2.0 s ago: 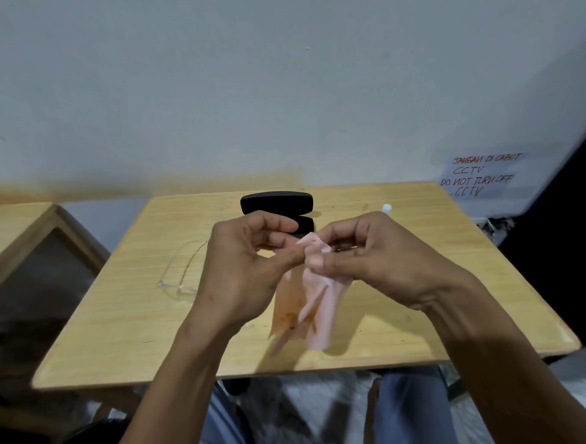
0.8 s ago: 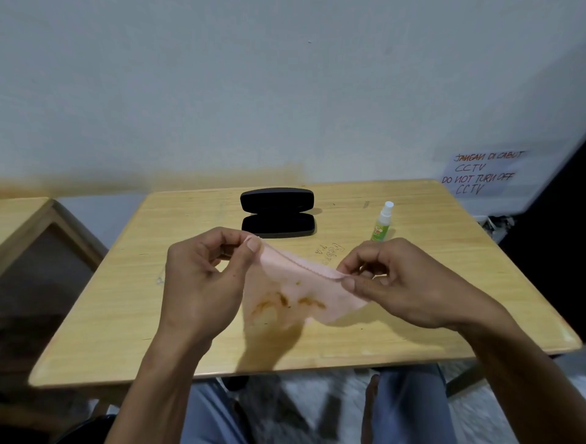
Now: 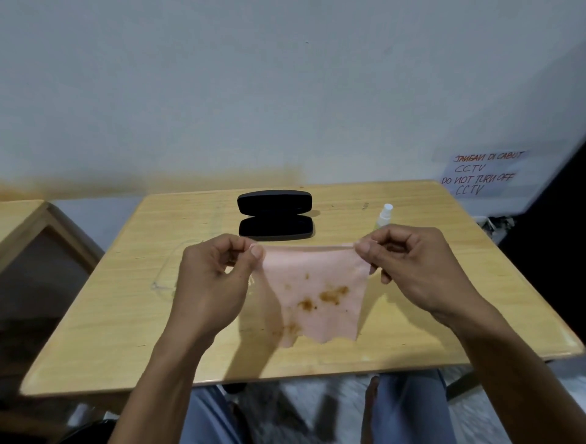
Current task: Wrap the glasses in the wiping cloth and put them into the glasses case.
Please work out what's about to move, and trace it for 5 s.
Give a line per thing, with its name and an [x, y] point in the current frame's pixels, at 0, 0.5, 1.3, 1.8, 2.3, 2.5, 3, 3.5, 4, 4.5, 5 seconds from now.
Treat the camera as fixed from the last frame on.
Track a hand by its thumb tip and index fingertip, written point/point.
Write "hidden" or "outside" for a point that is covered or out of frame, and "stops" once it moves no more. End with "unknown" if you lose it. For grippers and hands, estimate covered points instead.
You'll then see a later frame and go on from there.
pink wiping cloth: [313, 291] [315, 269] [314, 300] [314, 300] [314, 300] [314, 300] [314, 300] [314, 300] [314, 300] [314, 298] [315, 311]
clear-framed glasses: [167, 282] [167, 282] [167, 282] [167, 282] [242, 287] [298, 290] [316, 290] stops
left hand: [257, 246]/[262, 253] [275, 290]/[276, 291] [263, 335]/[263, 322] [160, 262]/[157, 272] [202, 274]/[203, 272] [257, 285]/[258, 285] [273, 290]/[274, 290] [274, 295]/[273, 292] [274, 254]/[271, 251] [277, 256]/[276, 262] [274, 285]/[273, 298]
right hand: [360, 242]/[358, 252] [366, 283]/[368, 288] [355, 323]/[360, 317] [239, 257]/[250, 276] [283, 265]/[285, 260] [341, 277]/[344, 275] [351, 287]/[354, 283] [351, 290]/[352, 280] [341, 250]/[340, 248] [340, 253]/[341, 257] [352, 280]/[349, 288]

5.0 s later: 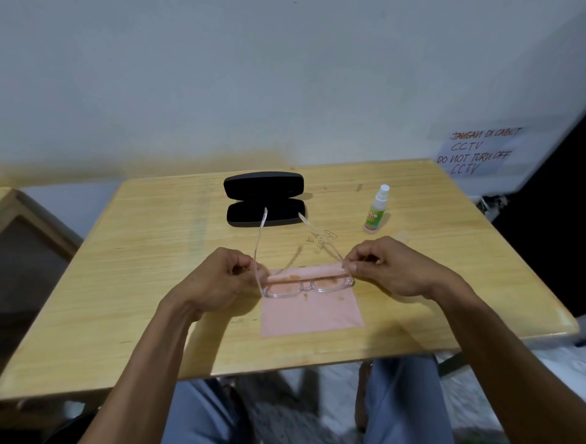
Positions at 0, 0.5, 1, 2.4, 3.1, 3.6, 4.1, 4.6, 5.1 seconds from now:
pink wiping cloth: [309, 299] [310, 300] [310, 300] [306, 282] [310, 284] [309, 281] [305, 281] [274, 227] [266, 209]
clear-framed glasses: [307, 284] [307, 284] [307, 284] [303, 273] [309, 282] [309, 279] [305, 282] [275, 228] [266, 207]
left hand: [265, 274]/[264, 287] [249, 307]/[245, 308] [281, 329]/[279, 334] [260, 273]/[261, 274] [281, 286]/[286, 284] [278, 288]/[280, 265] [275, 289]/[276, 284] [242, 230]/[245, 228] [239, 207]/[237, 204]
right hand: [348, 266]/[344, 274] [358, 314]/[356, 306] [350, 320]/[353, 319] [346, 270]/[343, 265] [352, 286]/[364, 283] [344, 284]/[338, 259] [342, 286]/[341, 279] [310, 230]/[310, 226] [293, 209]/[295, 208]

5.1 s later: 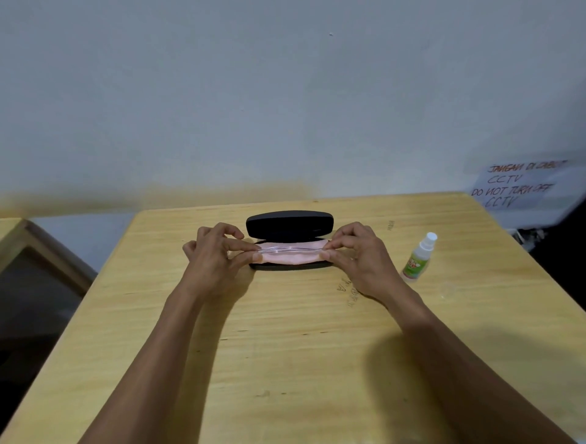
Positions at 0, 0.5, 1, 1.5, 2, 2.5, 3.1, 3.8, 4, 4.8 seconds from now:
black glasses case: [290, 236] [290, 236] [290, 236] [290, 236] [292, 242] [292, 247] [292, 249] [291, 251] [290, 252] [293, 258]
left hand: [263, 250]/[260, 246] [264, 254]/[252, 248] [262, 257]/[260, 259] [245, 233]/[238, 229] [255, 216]/[255, 224] [255, 233]/[259, 232] [254, 239]/[258, 233] [253, 250]/[256, 235] [254, 254]/[258, 235] [266, 272]/[258, 244]
right hand: [322, 253]/[324, 251] [323, 254]/[323, 249] [327, 255]/[324, 250] [338, 228]/[341, 224] [325, 209]/[324, 220] [327, 231]/[324, 229] [328, 236]/[324, 228] [328, 245]/[324, 234] [328, 251]/[323, 237] [320, 271]/[325, 243]

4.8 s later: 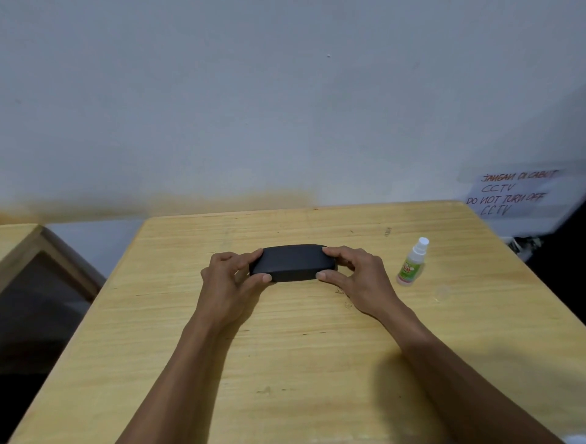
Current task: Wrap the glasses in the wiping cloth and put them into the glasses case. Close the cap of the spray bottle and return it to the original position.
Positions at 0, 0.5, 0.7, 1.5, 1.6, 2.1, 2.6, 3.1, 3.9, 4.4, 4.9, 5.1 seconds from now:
black glasses case: [293, 263] [287, 217] [286, 213] stops
small spray bottle with green label: [413, 262] [413, 262] [413, 262] [413, 262] [413, 262] [413, 262] [419, 258] [414, 284] [420, 302] [409, 270] [372, 214] [364, 203]
clear plastic bottle cap: [441, 294] [441, 294] [441, 294] [441, 294] [441, 294] [441, 295] [441, 296] [456, 263] [436, 277] [429, 246] [380, 193] [370, 183]
left hand: [267, 275]/[260, 249] [266, 221]/[259, 204] [265, 217]/[260, 201] [271, 236]/[260, 217] [279, 252]/[269, 231] [399, 286]/[380, 262] [434, 269]/[429, 252] [420, 298]/[422, 274] [429, 308]/[428, 291] [385, 282]/[368, 255] [317, 263]/[297, 248] [317, 261]/[296, 244]
right hand: [319, 275]/[324, 248] [311, 222]/[315, 203] [306, 216]/[311, 199] [321, 240]/[324, 217] [329, 260]/[330, 238] [439, 298]/[444, 280] [438, 301]/[439, 287] [457, 274]/[460, 255] [440, 280]/[437, 266] [423, 258]/[432, 236] [376, 201]/[380, 187] [367, 189]/[370, 178]

